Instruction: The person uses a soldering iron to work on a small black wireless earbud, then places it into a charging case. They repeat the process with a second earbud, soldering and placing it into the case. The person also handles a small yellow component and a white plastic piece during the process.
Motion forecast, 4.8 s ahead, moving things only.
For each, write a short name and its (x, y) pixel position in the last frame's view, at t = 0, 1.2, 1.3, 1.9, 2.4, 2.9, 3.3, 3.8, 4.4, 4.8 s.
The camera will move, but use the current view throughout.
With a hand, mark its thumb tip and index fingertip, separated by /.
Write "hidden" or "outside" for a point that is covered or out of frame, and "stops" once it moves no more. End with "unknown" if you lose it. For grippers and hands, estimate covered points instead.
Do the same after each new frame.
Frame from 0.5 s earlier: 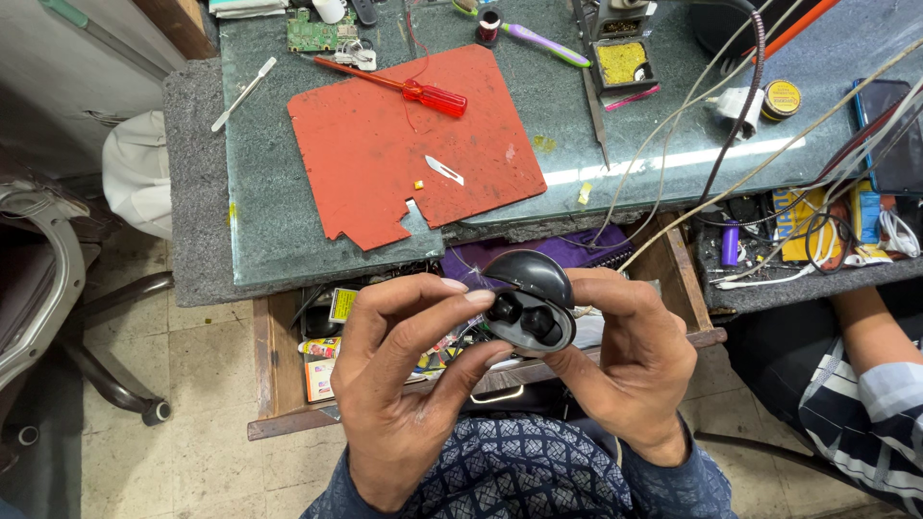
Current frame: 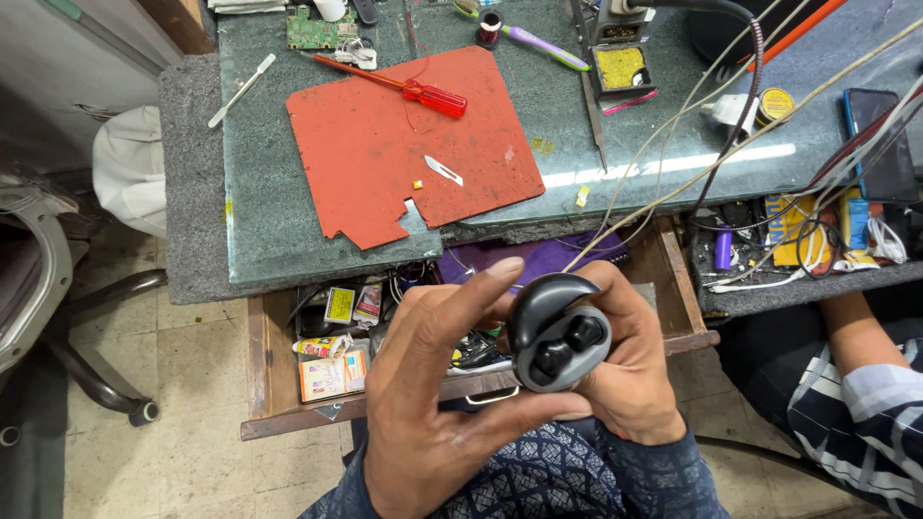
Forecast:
black earbud charging case: (557, 332) (525, 327) (528, 323) (515, 309) (498, 308) (530, 237) (546, 115) (543, 46) stops
black wireless earbud: (551, 358) (519, 348) (514, 352) hidden hidden (363, 248) (358, 182) (344, 82) (346, 58) (341, 46)
left hand: (578, 416)/(502, 264) (511, 322)/(489, 256) (507, 316)/(468, 238) (512, 369)/(489, 321) (504, 340)/(484, 306) (352, 253)/(349, 237) (351, 185)/(351, 169) (345, 103)/(333, 64) (351, 61)/(342, 47) (350, 56)/(336, 36)
right hand: (551, 354)/(561, 308) (525, 358)/(542, 304) (523, 353)/(538, 301) (525, 348)/(549, 296) (519, 327)/(524, 288) (502, 231)/(514, 172) (516, 97)/(530, 49) (440, 51)/(445, 26) (416, 53)/(421, 37) (438, 54)/(414, 24)

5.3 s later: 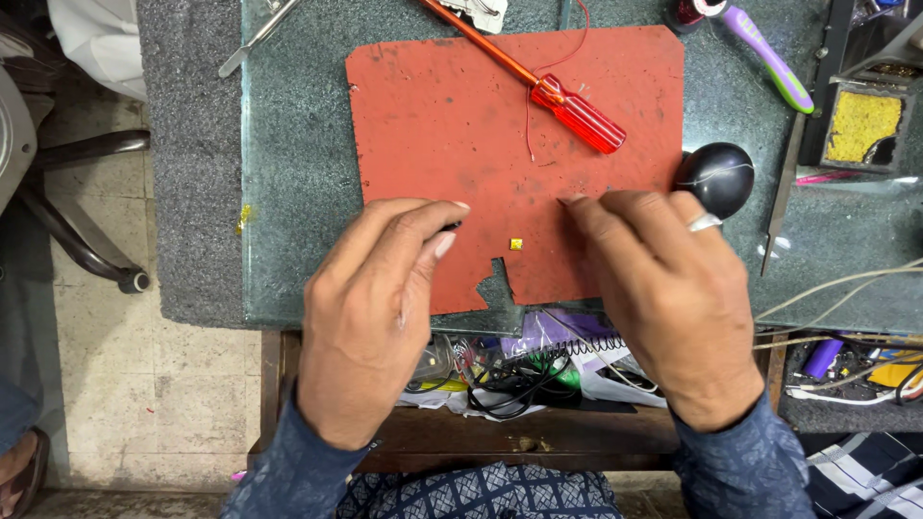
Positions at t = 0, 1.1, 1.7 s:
black wireless earbud: (450, 226) (493, 205) (494, 228)
silver scalpel blade: hidden (563, 235) (556, 267)
left hand: (439, 241)/(447, 212) (491, 212)/(479, 197) (495, 232)/(484, 217)
right hand: (594, 233)/(577, 197) (539, 218)/(549, 202) (534, 238)/(547, 215)

